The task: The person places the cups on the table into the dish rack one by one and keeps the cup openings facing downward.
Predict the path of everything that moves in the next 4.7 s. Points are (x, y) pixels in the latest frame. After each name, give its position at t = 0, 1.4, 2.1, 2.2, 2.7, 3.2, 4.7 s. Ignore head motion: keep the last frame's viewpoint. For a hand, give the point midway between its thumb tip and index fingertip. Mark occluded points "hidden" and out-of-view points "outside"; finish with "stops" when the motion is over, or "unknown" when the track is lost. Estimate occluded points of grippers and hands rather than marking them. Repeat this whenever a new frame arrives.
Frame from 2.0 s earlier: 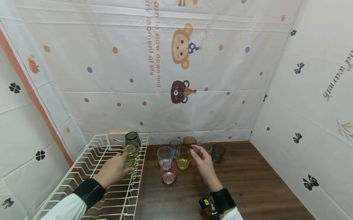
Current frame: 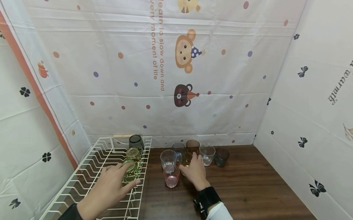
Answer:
yellow glass cup: (185, 160) (193, 154) (199, 146) (199, 146) (198, 146) (189, 150) (163, 150)
left hand: (138, 175) (141, 176) (149, 177) (150, 176) (162, 166) (184, 148) (162, 148)
right hand: (188, 160) (201, 154) (209, 147) (209, 147) (208, 146) (198, 148) (194, 146)

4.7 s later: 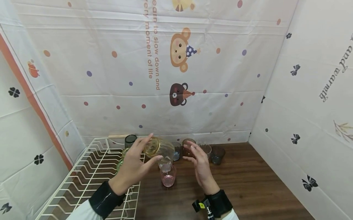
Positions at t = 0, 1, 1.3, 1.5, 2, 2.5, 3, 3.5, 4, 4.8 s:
yellow glass cup: (159, 149) (114, 176) (113, 182) (114, 187) (120, 190) (121, 188) (121, 190) (121, 190) (118, 191) (118, 191)
left hand: (158, 147) (119, 167) (119, 175) (121, 182) (122, 186) (123, 185) (124, 185) (125, 185) (123, 178) (120, 174)
right hand: (190, 145) (197, 145) (197, 146) (197, 146) (197, 145) (197, 146) (194, 146) (190, 148) (177, 157) (166, 173)

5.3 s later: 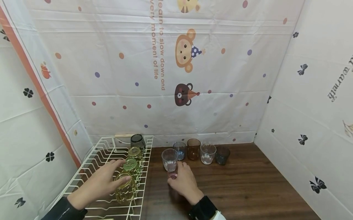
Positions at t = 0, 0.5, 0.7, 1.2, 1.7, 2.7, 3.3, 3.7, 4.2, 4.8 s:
pink glass cup: (173, 176) (175, 173) (180, 167) (189, 160) (191, 159) (179, 166) (178, 167) (175, 168) (164, 168) (129, 181)
left hand: (129, 172) (128, 171) (129, 172) (132, 172) (136, 171) (179, 164) (181, 170) (176, 169) (166, 171) (134, 180)
right hand: (173, 174) (180, 166) (185, 161) (197, 154) (196, 154) (185, 159) (183, 161) (178, 158) (176, 156) (182, 157)

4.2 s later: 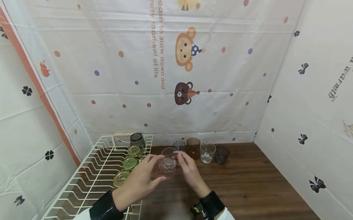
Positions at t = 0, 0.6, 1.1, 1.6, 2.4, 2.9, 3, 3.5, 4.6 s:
pink glass cup: (164, 167) (128, 179) (111, 190) (111, 199) (118, 205) (119, 206) (118, 206) (118, 207) (121, 209)
clear faceted glass cup: (169, 153) (169, 153) (169, 153) (169, 153) (169, 153) (169, 153) (164, 159) stops
left hand: (165, 170) (133, 179) (116, 187) (116, 194) (125, 205) (126, 207) (126, 207) (126, 205) (121, 194)
right hand: (176, 155) (181, 156) (189, 152) (199, 150) (186, 156) (166, 155) (163, 156) (163, 156) (169, 155)

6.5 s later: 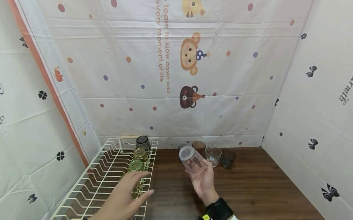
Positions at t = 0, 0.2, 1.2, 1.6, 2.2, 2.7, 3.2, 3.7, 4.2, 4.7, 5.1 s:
clear faceted glass cup: (191, 159) (190, 159) (181, 165) (176, 164) (146, 148) (128, 142) (121, 145) stops
left hand: (154, 183) (166, 177) (182, 161) (176, 157) (147, 140) (128, 133) (122, 136) (121, 141) stops
right hand: (201, 158) (200, 159) (189, 163) (186, 163) (188, 161) (186, 161) (196, 156) (208, 152) (207, 153) (209, 152) (210, 154)

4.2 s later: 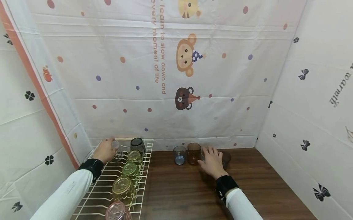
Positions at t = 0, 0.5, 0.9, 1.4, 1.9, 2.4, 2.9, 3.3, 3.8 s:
clear patterned glass cup: (206, 155) (206, 155) (206, 155) (206, 156) (205, 157) (205, 160) (199, 159) (193, 157) (194, 156)
left hand: (115, 144) (114, 143) (115, 144) (115, 145) (115, 145) (113, 144) (125, 139) (141, 141) (159, 152)

